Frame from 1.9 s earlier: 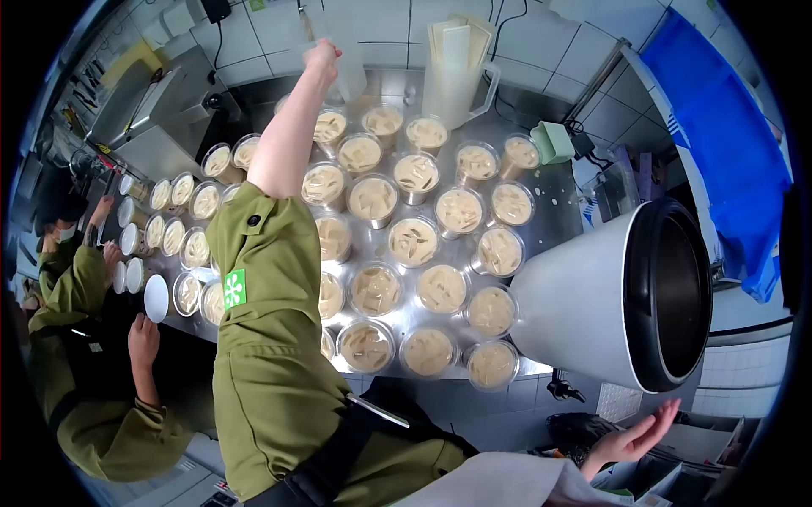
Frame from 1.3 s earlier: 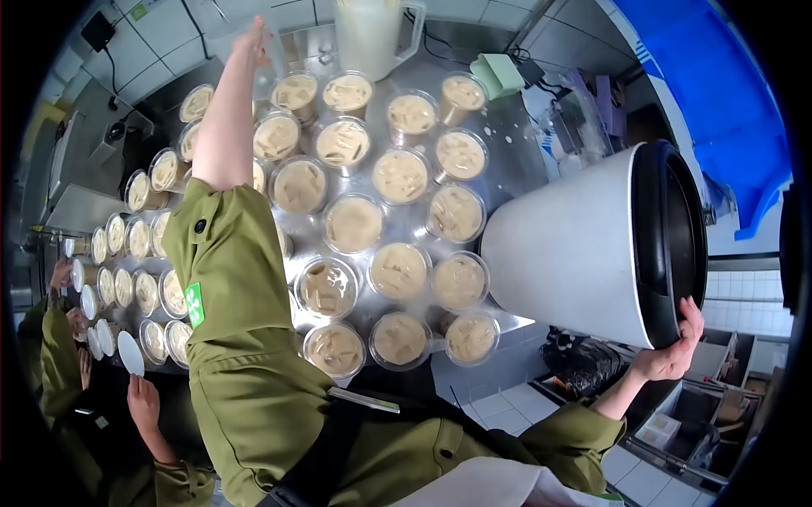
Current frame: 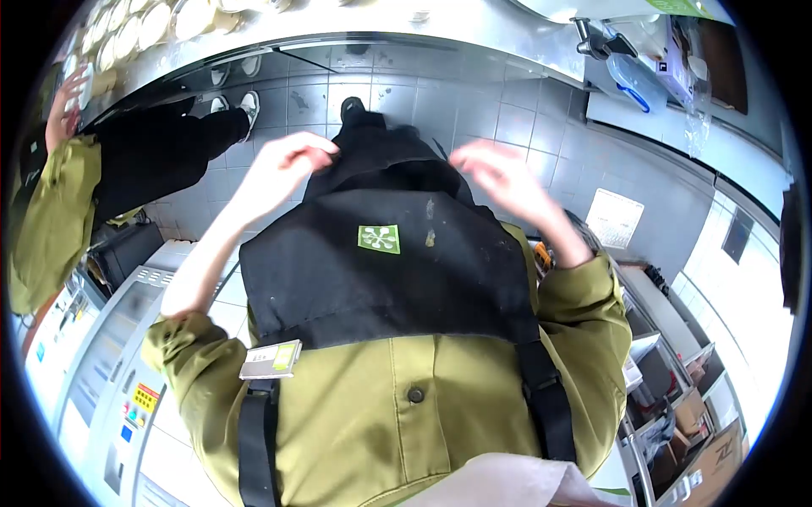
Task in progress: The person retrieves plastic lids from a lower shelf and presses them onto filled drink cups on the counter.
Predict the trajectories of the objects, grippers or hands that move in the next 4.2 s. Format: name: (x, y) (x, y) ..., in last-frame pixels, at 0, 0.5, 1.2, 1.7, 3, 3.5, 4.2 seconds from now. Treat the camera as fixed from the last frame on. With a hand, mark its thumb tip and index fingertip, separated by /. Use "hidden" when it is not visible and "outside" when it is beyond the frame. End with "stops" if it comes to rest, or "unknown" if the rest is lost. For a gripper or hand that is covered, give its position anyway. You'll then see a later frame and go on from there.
left hand: (325, 153)/(334, 148) (368, 217)/(387, 212) (154, 214)/(162, 207) (160, 212)/(167, 205) (148, 189)/(150, 181) (146, 188)/(149, 178) (148, 176)/(150, 168)
right hand: (473, 169)/(455, 160) (389, 178)/(377, 166) (124, 140)/(123, 142) (106, 138)/(114, 133) (112, 131)/(117, 124) (134, 101)/(140, 93) (116, 102)/(118, 92)

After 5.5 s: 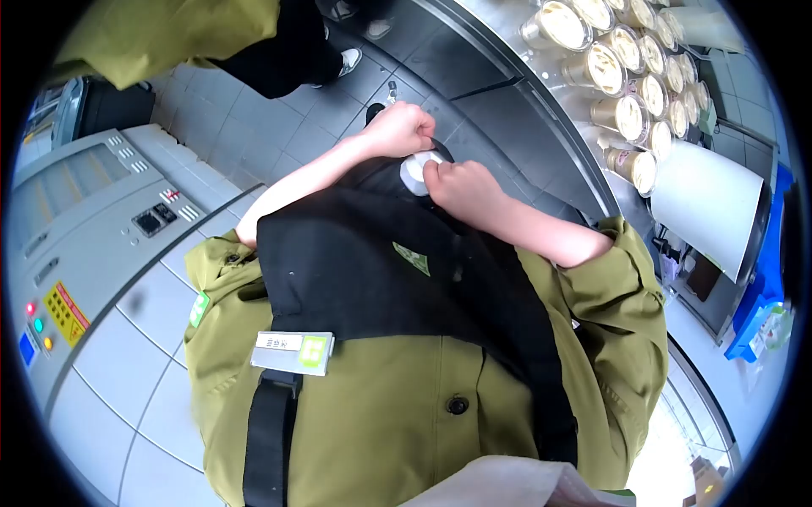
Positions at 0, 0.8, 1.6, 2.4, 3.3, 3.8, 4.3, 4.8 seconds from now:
stack of white paper liners: (420, 172) (301, 162) (138, 106) hidden hidden hidden hidden hidden
left hand: (427, 146)/(423, 142) (293, 156)/(287, 154) unknown
right hand: (438, 183)/(441, 178) (301, 171)/(301, 157) (141, 107)/(145, 103) (104, 21)/(107, 15) (125, 20)/(127, 23) (119, 21)/(122, 26) (110, 21)/(110, 26) (111, 11)/(111, 14)

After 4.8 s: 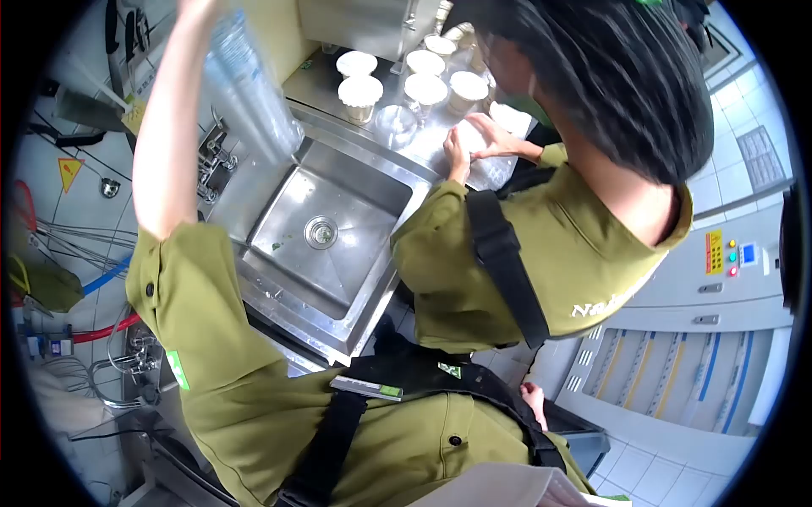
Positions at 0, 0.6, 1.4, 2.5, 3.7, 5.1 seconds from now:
plastic sleeve of lids: (251, 91) (309, 399) (598, 288) (611, 102) (566, 5) (528, 1)
right hand: (520, 385)/(521, 385) (547, 319)/(546, 318) (636, 218)/(634, 216) (612, 83)/(605, 86) (574, 5)/(572, 4) outside

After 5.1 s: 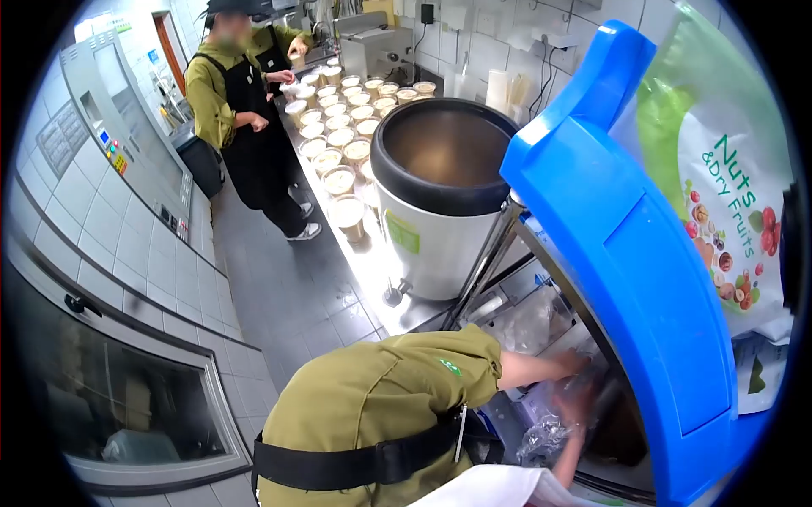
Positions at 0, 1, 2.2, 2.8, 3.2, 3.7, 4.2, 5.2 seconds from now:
white insulated tea dispenser: (438, 196) (438, 196) (438, 196) (438, 196) (450, 193) (405, 163) (428, 159) (453, 177)
stack of clear plastic lids: hidden hidden (390, 401) (289, 294) (273, 263) (292, 278) (300, 280) (307, 264)
left hand: (591, 365)/(580, 352) (597, 372)/(596, 335) (357, 424)/(403, 364) (282, 274)/(323, 300) (276, 244)/(303, 277) (305, 255)/(312, 284) (317, 260)/(321, 285) (322, 237)/(340, 275)
right hand: (553, 395)/(581, 374) (534, 430)/(568, 417) (376, 433)/(409, 406) (308, 259)/(326, 248) (501, 112)/(524, 138) (383, 152)/(403, 147) (423, 140)/(439, 140) (464, 131)/(478, 123)

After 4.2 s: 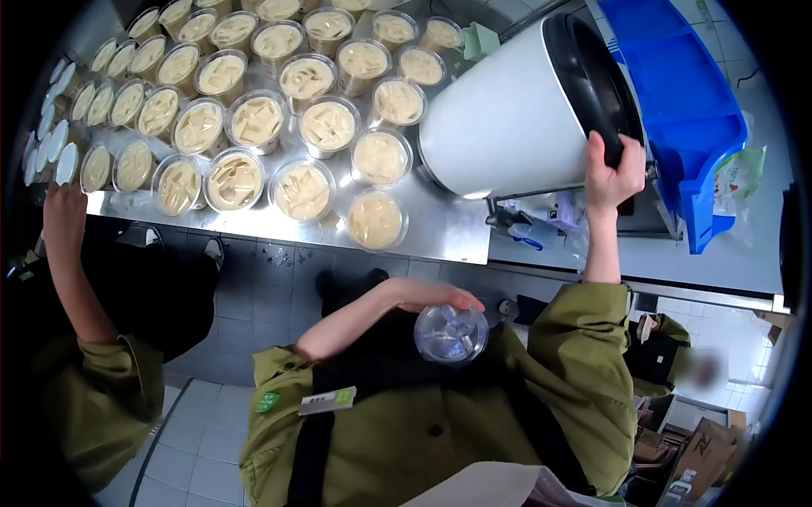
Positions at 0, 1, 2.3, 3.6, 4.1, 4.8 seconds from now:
white insulated tea dispenser: (527, 114) (524, 111) (533, 133) stops
stack of clear plastic lids: (450, 332) (475, 320) (473, 194) stops
filled cup of milk tea: (376, 219) (376, 219) (376, 219) (410, 223) (429, 217) hidden
round white paper liner: hidden hidden hidden hidden (466, 304) (445, 226)
left hand: (469, 307)/(482, 313) (477, 290)/(493, 289) (443, 273)/(439, 268) (419, 230)/(396, 222) (420, 242)/(401, 224) (416, 243)/(411, 253)
right hand: (586, 129)/(613, 135) (589, 89)/(613, 90) (462, 292)/(460, 287) (462, 306)/(464, 303) (487, 296)/(488, 295) (468, 203)/(463, 198)

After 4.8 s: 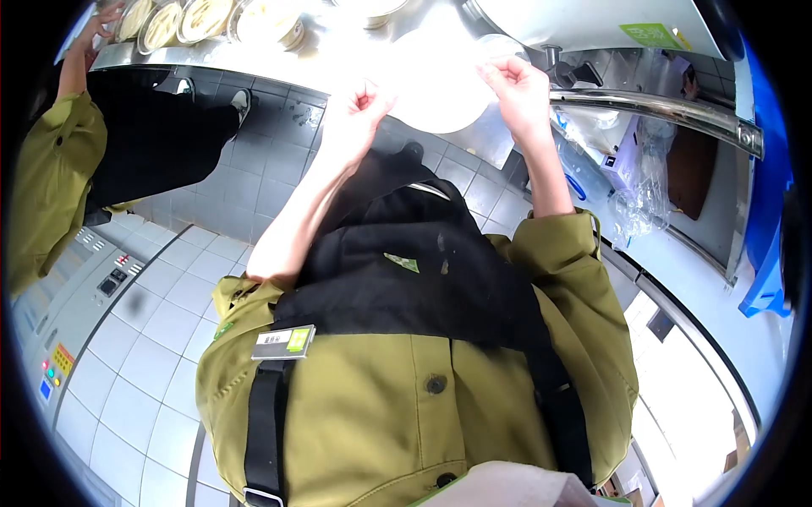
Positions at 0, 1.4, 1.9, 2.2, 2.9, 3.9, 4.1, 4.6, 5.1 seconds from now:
filled cup of milk tea: hidden hidden hidden hidden (376, 77) (365, 53) (368, 53) (366, 44) (370, 45)
round white paper liner: (438, 82) (418, 73) (397, 71) (392, 72) (392, 71) (392, 73) (395, 74) (395, 64) (394, 65)
clear plastic lid: hidden (528, 73) (406, 69) (399, 70) (399, 73) (395, 74) (397, 74) (396, 66) (395, 68)
left hand: (393, 95)/(382, 106) (378, 77)/(378, 80) (377, 78)/(378, 79) (370, 74)/(375, 75) (381, 61)/(378, 60) (364, 61)/(367, 66) (366, 60)/(367, 63) (372, 61)/(371, 50) (376, 65)/(375, 48)
right hand: (477, 62)/(474, 56) (502, 97)/(558, 42) (403, 103)/(390, 32) (398, 105)/(379, 34) (402, 101)/(381, 38) (390, 123)/(396, 47) (393, 121)/(399, 53) (385, 105)/(396, 45) (388, 96)/(400, 35)

